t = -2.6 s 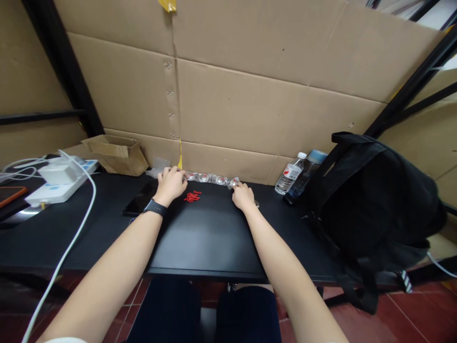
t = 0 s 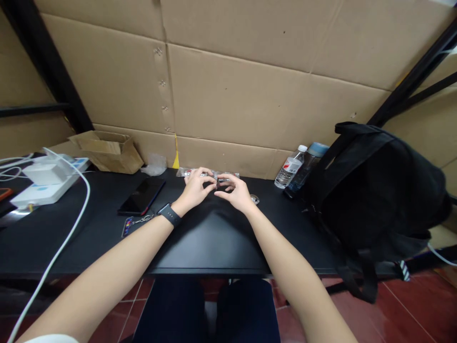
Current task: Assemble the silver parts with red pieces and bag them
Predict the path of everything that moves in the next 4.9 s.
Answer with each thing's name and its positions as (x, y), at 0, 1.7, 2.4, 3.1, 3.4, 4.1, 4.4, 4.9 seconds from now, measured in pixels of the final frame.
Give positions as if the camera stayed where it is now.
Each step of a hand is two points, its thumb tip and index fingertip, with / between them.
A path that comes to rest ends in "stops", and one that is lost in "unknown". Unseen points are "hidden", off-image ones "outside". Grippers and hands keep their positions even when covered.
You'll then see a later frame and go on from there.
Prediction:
silver disc: (220, 184) (226, 189) (231, 196) stops
silver disc: hidden hidden hidden (251, 198) (245, 183) (230, 185) stops
small red peg: (216, 183) (223, 192) (232, 192) stops
small red peg: hidden hidden hidden hidden (209, 189) (224, 187) stops
left hand: (215, 184)/(216, 185) (222, 194)/(222, 186) (195, 190)/(194, 189) (203, 191)/(200, 193) (211, 191)/(210, 192) (225, 189)/(224, 191) stops
right hand: (215, 193)/(218, 179) (227, 189)/(227, 192) (240, 197)/(241, 192) (253, 203)/(248, 194) (242, 190)/(237, 179) (228, 193)/(230, 180) stops

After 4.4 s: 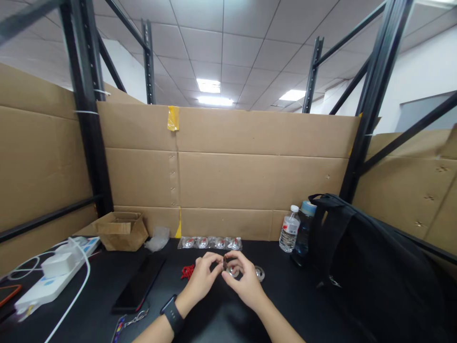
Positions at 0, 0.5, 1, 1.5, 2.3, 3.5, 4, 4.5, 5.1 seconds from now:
silver disc: (226, 262) (226, 266) (225, 262) (224, 264) (225, 265) (219, 294) (222, 294) stops
small red peg: (222, 262) (223, 267) (224, 263) (223, 265) (223, 264) hidden (223, 293) (223, 293) (221, 277)
small clear plastic bag: hidden hidden hidden hidden hidden (160, 237) (166, 236) (215, 254) (215, 254)
left hand: (223, 265)/(225, 266) (223, 265)/(224, 267) (221, 264)/(224, 266) (222, 263)/(221, 266) (221, 265)/(223, 266) (169, 248)/(167, 237) (181, 243)/(180, 230) (199, 262)/(203, 263) (225, 289)/(223, 293)
right hand: (225, 274)/(226, 258) (224, 273)/(226, 257) (224, 273)/(227, 255) (223, 275)/(227, 262) (226, 267)/(226, 270) (223, 285)/(219, 278) (232, 270)/(228, 264) (250, 260)/(247, 256) (234, 268)/(230, 259)

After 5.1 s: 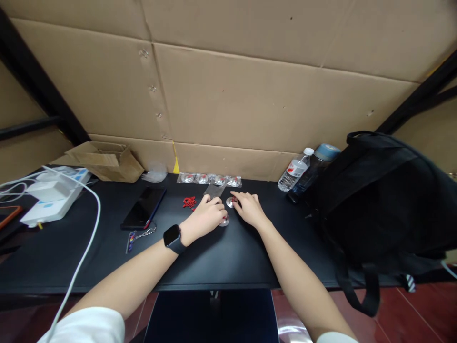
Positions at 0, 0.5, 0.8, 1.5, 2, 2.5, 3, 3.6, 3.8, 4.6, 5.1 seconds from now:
silver disc: (231, 202) (233, 208) (231, 197) (228, 200) (230, 199) (233, 198) (238, 195) (235, 205) (239, 207) (236, 208) (229, 206)
silver disc: (224, 220) (221, 214) (222, 194) (225, 201) (228, 199) (229, 198) (236, 195) (233, 205) (237, 207) (234, 209) (227, 207)
small red peg: (222, 209) (220, 200) (219, 195) (222, 196) (224, 196) (224, 199) (232, 196) hidden hidden hidden hidden
small clear plastic bag: (214, 191) (214, 191) (214, 191) (214, 191) (216, 191) (218, 199) (223, 200) stops
left hand: (226, 217)/(223, 220) (221, 210)/(219, 211) (219, 195)/(219, 197) (222, 198)/(221, 192) (208, 199)/(213, 197) (217, 208)/(218, 200) (215, 210)/(221, 211) (221, 216)/(227, 212) (219, 219)/(228, 217) (221, 226)/(233, 219) (221, 226)/(232, 219)
right hand: (234, 202)/(230, 195) (235, 206)/(234, 208) (235, 198)/(234, 199) (231, 201)/(228, 191) (232, 199)/(230, 191) (229, 204)/(229, 192) (233, 201)/(235, 188) (235, 212)/(231, 200) (237, 214)/(232, 204) (235, 216)/(232, 205) (233, 211)/(229, 204)

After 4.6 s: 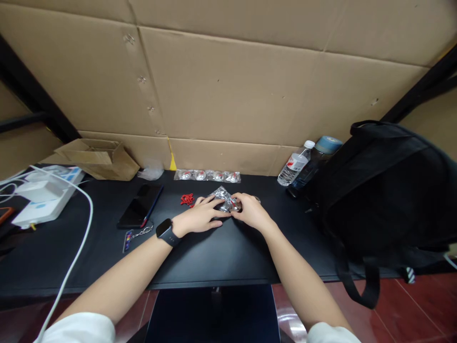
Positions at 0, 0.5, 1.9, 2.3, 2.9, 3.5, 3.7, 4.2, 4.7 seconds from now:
small clear plastic bag: (224, 199) (221, 199) (221, 204) (220, 206) (221, 198) (219, 202) (222, 202) (189, 170) (187, 171)
left hand: (220, 223)/(232, 215) (220, 223)/(231, 215) (207, 213)/(216, 218) (213, 204)/(215, 203) (212, 199)/(213, 191) (217, 208)/(217, 203) (216, 201)/(216, 202) (187, 169)/(185, 169) (186, 171)/(181, 166)
right hand: (234, 213)/(231, 201) (232, 208)/(227, 200) (224, 205)/(226, 193) (228, 207)/(225, 202) (232, 202)/(230, 190) (226, 205)/(223, 202) (228, 199)/(225, 198) (239, 195)/(237, 191) (244, 194)/(241, 191)

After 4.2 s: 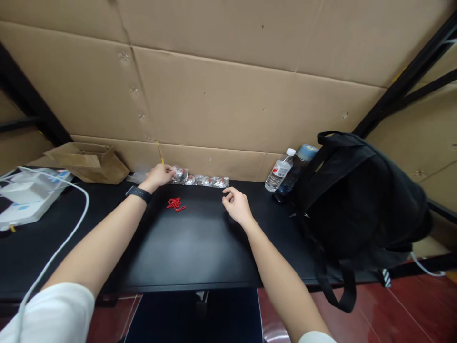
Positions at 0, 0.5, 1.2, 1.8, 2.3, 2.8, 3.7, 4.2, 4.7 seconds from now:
silver disc: hidden hidden (239, 204) (214, 201) (204, 202) stops
left hand: (175, 173)/(175, 174) (175, 176)/(170, 171) (186, 208)/(184, 211) (198, 200)/(200, 199) (203, 202)/(203, 204) stops
right hand: (224, 199)/(222, 195) (229, 198)/(227, 195) (237, 211)/(234, 200) (211, 208)/(212, 195) (202, 212)/(204, 196) (201, 211)/(206, 194) stops

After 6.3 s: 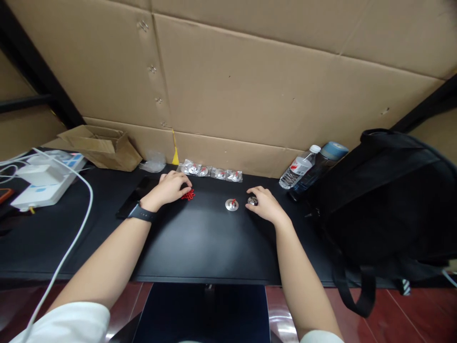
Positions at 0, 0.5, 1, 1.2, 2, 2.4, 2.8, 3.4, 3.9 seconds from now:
silver disc: (252, 201) (254, 201) (250, 193) (247, 191) (229, 193) (224, 195) stops
small red peg: hidden (192, 193) (198, 181) (197, 180) (219, 193) (221, 195) (221, 196) (223, 197) (219, 200)
left hand: (190, 187)/(191, 188) (192, 190)/(192, 192) (198, 180)/(197, 183) (200, 180)/(198, 182) (219, 194)/(220, 193) (220, 195)/(220, 196) (219, 195)/(220, 196) (218, 196)/(219, 199) (224, 204)/(227, 194)
right hand: (249, 206)/(247, 195) (254, 207)/(250, 199) (247, 199)/(246, 188) (244, 198)/(244, 187) (227, 203)/(231, 188) (222, 206)/(227, 191) (221, 207)/(226, 191) (226, 202)/(225, 199) (227, 202)/(227, 204)

